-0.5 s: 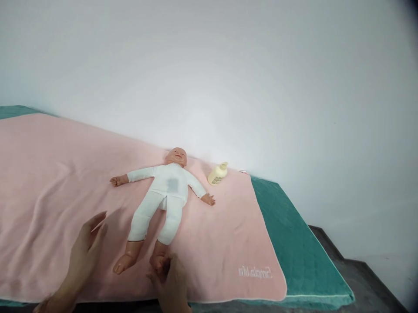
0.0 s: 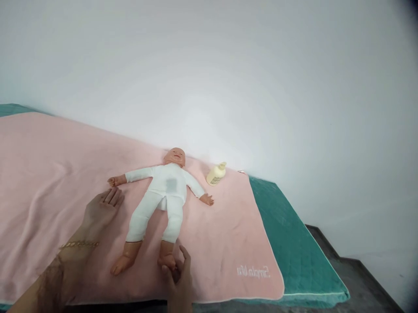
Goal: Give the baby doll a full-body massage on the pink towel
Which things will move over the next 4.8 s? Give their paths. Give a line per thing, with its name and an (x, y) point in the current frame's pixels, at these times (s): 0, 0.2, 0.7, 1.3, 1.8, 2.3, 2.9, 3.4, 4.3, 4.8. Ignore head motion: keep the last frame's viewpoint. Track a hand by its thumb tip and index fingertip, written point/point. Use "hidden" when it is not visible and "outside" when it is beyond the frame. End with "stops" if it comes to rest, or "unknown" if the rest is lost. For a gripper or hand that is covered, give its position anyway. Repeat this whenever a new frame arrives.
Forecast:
left hand: (108, 193)/(113, 187) (109, 179)/(113, 178) (120, 168)/(118, 169) (160, 178)/(160, 174) (158, 183)/(162, 180) (128, 176)/(126, 169) (122, 182)/(117, 187) (127, 174)/(120, 166) (153, 174)/(153, 165) (121, 165)/(120, 162)
right hand: (165, 264)/(176, 246) (170, 264)/(176, 245) (179, 256)/(185, 240) (176, 216)/(184, 201) (176, 206)/(185, 193) (176, 239)/(185, 220) (167, 261)/(177, 243) (172, 247)/(179, 231) (174, 207)/(179, 191) (161, 175)/(167, 168)

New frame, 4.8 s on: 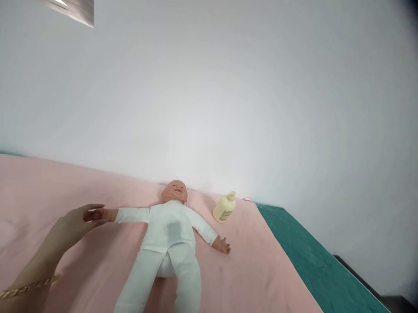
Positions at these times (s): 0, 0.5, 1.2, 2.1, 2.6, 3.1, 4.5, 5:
left hand: (104, 213)/(103, 209) (101, 215)/(99, 220) (156, 223)/(159, 216) (124, 209)/(128, 205) unknown
right hand: (162, 221)/(168, 209) (160, 186)/(163, 183) (192, 274)/(200, 246) (175, 198)/(175, 193) (163, 186)/(165, 186) (165, 185)/(165, 186) (166, 196)/(168, 188) unknown

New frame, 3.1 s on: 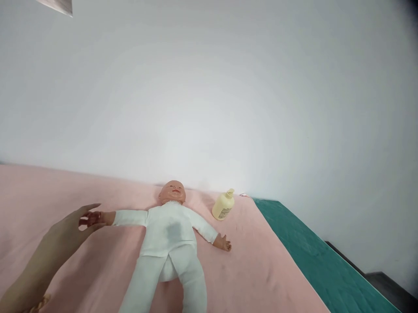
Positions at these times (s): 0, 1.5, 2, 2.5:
left hand: (101, 214)/(99, 203) (109, 212)/(114, 208) unknown
right hand: (163, 186)/(162, 187) (164, 198)/(166, 189) unknown

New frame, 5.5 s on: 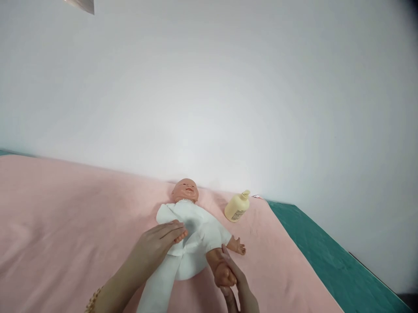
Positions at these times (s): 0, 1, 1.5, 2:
left hand: (180, 237)/(186, 234) (111, 219)/(107, 218) unknown

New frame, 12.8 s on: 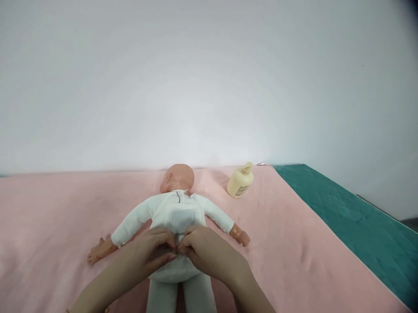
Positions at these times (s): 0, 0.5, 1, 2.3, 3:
left hand: (175, 254)/(174, 257) (165, 236)/(169, 237) (171, 236)/(173, 240) (170, 227)/(174, 207) (172, 236)/(174, 204)

